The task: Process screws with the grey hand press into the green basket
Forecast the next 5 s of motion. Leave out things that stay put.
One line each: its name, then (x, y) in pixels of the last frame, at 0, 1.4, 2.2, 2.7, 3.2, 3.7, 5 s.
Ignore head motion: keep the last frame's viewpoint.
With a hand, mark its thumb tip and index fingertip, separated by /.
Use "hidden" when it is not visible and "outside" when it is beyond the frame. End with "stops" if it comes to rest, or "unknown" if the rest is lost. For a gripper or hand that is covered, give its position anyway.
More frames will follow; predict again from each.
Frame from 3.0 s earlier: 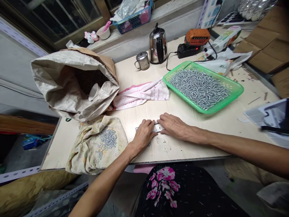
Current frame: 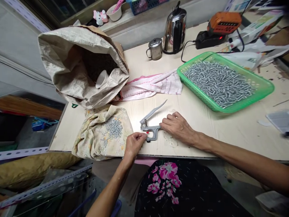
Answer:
grey hand press: (153, 127) (156, 129) (157, 130) (156, 131) (156, 130) (156, 131) (161, 138)
small silver screw: (147, 135) (150, 138) hidden hidden (151, 140) (152, 141) (154, 148)
left hand: (148, 135)/(146, 138) (154, 138)/(150, 141) (157, 146)/(159, 145) (163, 152)/(168, 150) (151, 140)/(150, 144) (152, 141)/(151, 144) (154, 148)/(154, 152)
right hand: (163, 124)/(165, 128) (160, 123)/(158, 123) (156, 112)/(156, 114) (152, 110)/(154, 113) (152, 111)/(153, 113) (153, 111)/(154, 113) (169, 142)/(168, 125)

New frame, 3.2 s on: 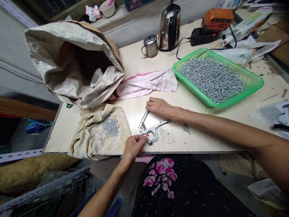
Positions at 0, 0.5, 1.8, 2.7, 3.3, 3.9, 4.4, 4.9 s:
grey hand press: (153, 128) (153, 128) (158, 136) (164, 131) (160, 127) (146, 136) (143, 141) (143, 141)
small silver screw: (148, 138) (148, 139) (151, 145) hidden hidden hidden hidden hidden
left hand: (147, 137)/(147, 141) (149, 138)/(148, 142) (151, 145)/(151, 150) (166, 140)/(166, 123) (161, 130)/(159, 123) (179, 155)/(173, 140) (99, 147)/(101, 143) (99, 137)/(103, 137)
right hand: (149, 109)/(150, 111) (149, 108)/(150, 111) (165, 138)/(165, 122) (171, 141)/(167, 125) (164, 128)/(166, 124) (149, 131)/(150, 131) (139, 133)/(139, 133) (168, 121)/(166, 114)

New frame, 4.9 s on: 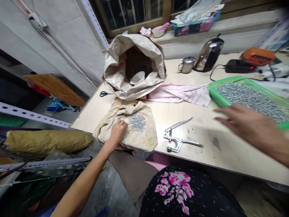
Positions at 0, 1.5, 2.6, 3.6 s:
grey hand press: (177, 139) (181, 138) (181, 138) (188, 134)
left hand: (125, 126)/(127, 128) (174, 145)/(169, 147) (173, 144)/(167, 151) (188, 138)/(189, 132)
right hand: (208, 126)/(204, 120) (195, 140)/(191, 144) (188, 142)/(184, 124) (192, 138)/(193, 134)

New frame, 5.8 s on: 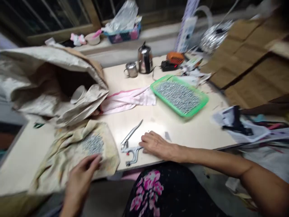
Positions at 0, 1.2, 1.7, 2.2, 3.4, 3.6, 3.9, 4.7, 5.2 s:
grey hand press: (134, 148) (134, 150) (134, 151) (134, 150) (142, 145) (136, 147) (136, 137) (136, 138) (145, 124)
right hand: (144, 149)/(145, 148) (144, 145)/(145, 151) (141, 152)/(140, 145) (144, 149)/(140, 138) (148, 146)/(148, 140) (146, 134)/(148, 133) (142, 117)/(144, 117) (141, 140)/(141, 139) (151, 125)/(151, 126)

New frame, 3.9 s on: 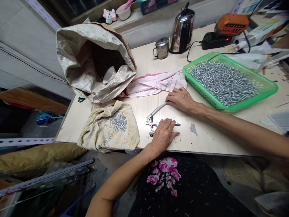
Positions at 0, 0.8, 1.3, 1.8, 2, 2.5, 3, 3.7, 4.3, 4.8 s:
grey hand press: (157, 121) (157, 122) (169, 110) (161, 122) (158, 126) (158, 126) (157, 127) (158, 129) (158, 131) (164, 127)
small silver screw: hidden hidden hidden hidden hidden hidden (146, 132) (152, 137) (153, 139) hidden
left hand: (178, 134)/(176, 123) (138, 133)/(140, 132) (155, 124)/(155, 127) (155, 85)/(154, 81) (115, 117)/(116, 117) (113, 133)/(114, 134) (144, 132)/(143, 133) (155, 137)/(151, 141) (157, 138)/(152, 143) (168, 133)/(168, 117)
right hand: (167, 102)/(168, 103) (162, 126)/(162, 124) (177, 112)/(176, 113) (168, 124)/(169, 126) (166, 127)/(167, 128) (165, 128)/(165, 128) (167, 126)/(165, 130) (166, 128)/(166, 130) (169, 132)/(160, 115) (171, 134)/(164, 115)

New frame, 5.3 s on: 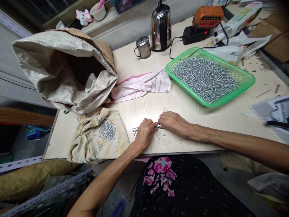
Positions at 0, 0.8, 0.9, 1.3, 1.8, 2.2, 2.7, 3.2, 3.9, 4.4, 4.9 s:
grey hand press: (154, 127) (144, 137) (145, 132) (146, 136) (146, 136) (147, 136) (147, 136) (147, 136) (147, 137) (146, 136) (153, 129)
small silver screw: hidden hidden hidden hidden hidden (135, 140) (140, 144) (141, 144) (141, 146) hidden hidden
left hand: (158, 128)/(157, 128) (172, 157)/(168, 142) (154, 161)/(156, 154) (95, 145)/(97, 147) unknown
right hand: (159, 125)/(162, 126) (142, 136)/(141, 136) (141, 147)/(143, 146) (137, 131)/(136, 133) (164, 113)/(163, 112) (156, 135)/(156, 137) (156, 133)/(156, 137) (154, 141)/(148, 124) (159, 141)/(148, 119) (157, 136)/(150, 124) (160, 132)/(158, 125)

